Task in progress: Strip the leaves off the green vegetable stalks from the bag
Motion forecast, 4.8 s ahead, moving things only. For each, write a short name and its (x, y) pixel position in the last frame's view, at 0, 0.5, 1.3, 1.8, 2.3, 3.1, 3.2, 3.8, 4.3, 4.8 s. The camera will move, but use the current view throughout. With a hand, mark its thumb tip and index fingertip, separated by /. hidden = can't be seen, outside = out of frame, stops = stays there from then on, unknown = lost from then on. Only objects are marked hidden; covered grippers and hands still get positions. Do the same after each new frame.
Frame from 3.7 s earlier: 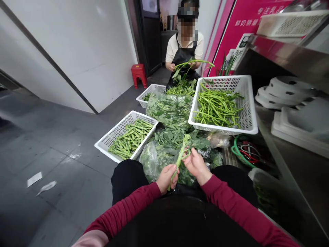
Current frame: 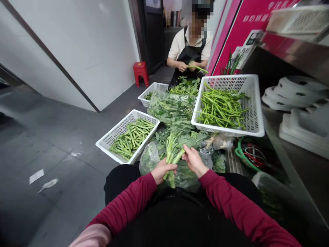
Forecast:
bunch of leafy green stalks: (171, 155) (153, 146) (152, 136) (157, 129) (163, 131) (157, 130) (157, 129) (157, 129) (157, 137) (160, 130)
left hand: (177, 166)/(175, 162) (161, 152)/(160, 151) (160, 143)/(159, 144) (164, 141)/(161, 140) (167, 145)/(164, 144) (163, 141)/(159, 141) (163, 141)/(159, 141) (165, 141)/(161, 142) (163, 143)/(163, 144) (166, 146)/(163, 147)
right hand: (183, 145)/(183, 150) (172, 137)/(174, 140) (173, 132)/(171, 137) (173, 130)/(172, 129) (172, 124)/(173, 123) (171, 120)/(173, 123) (172, 122)/(172, 122) (173, 119)/(174, 124) (176, 130)/(176, 130) (184, 122)/(185, 122)

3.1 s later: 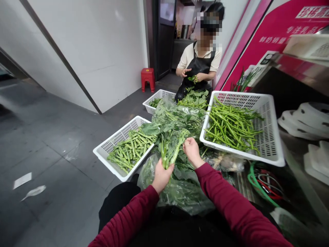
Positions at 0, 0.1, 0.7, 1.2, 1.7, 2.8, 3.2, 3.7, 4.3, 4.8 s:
bunch of leafy green stalks: (168, 148) (167, 147) (167, 147) (167, 157) (171, 151) (145, 145) (117, 125) (137, 122) (183, 172) (186, 167)
left hand: (174, 163)/(169, 162) (174, 164)/(169, 163) (176, 164)/(170, 163) (174, 166)/(173, 168) (179, 173)/(174, 172) (154, 160)/(151, 159) (127, 139)/(123, 138) (147, 130)/(144, 131) (193, 188)/(188, 186) (192, 186)/(188, 181)
right hand: (184, 138)/(185, 141) (185, 141)/(184, 140) (185, 137)/(186, 143) (190, 152)/(190, 152) (201, 145)/(202, 145) (198, 172)/(198, 170) (201, 175)/(202, 172) (200, 175)/(202, 172) (196, 168)/(199, 174) (201, 167)/(204, 171)

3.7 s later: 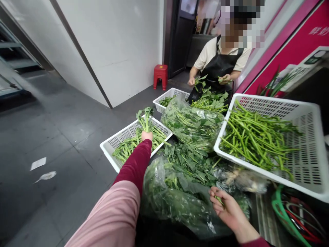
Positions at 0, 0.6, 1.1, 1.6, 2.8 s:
bunch of leafy green stalks: (145, 122) (197, 192) (200, 186) (187, 186) (191, 193)
left hand: (155, 132)/(152, 132) (208, 218)/(201, 211) (207, 213)/(201, 204) (200, 206)/(194, 203) (194, 215)/(196, 216)
right hand: (215, 195)/(217, 191) (214, 191)/(217, 198) (221, 192)/(224, 196) (204, 207)/(201, 209) (224, 194)/(223, 193)

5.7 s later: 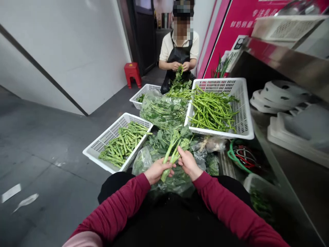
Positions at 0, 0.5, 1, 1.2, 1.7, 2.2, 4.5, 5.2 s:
bunch of leafy green stalks: (172, 154) (165, 148) (156, 140) (163, 144) (168, 147) (166, 143) (162, 144) hidden
left hand: (175, 166)/(175, 163) (168, 155)/(166, 156) (156, 145)/(161, 147) (160, 149)/(166, 151) (165, 154)/(169, 157) (165, 153)/(167, 150) (156, 157)/(159, 146) unknown
right hand: (177, 147)/(180, 154) (175, 147)/(172, 154) (168, 136)/(171, 143) (173, 132)/(171, 141) (165, 141)/(168, 148) unknown

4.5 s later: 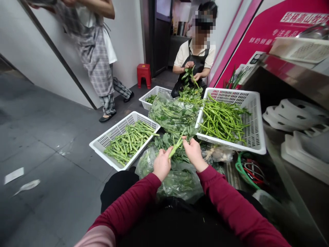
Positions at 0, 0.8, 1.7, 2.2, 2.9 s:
bunch of leafy green stalks: (176, 146) hidden (141, 142) hidden hidden
right hand: (185, 140)/(185, 140) (166, 169)/(165, 170) (196, 160)/(193, 161) unknown

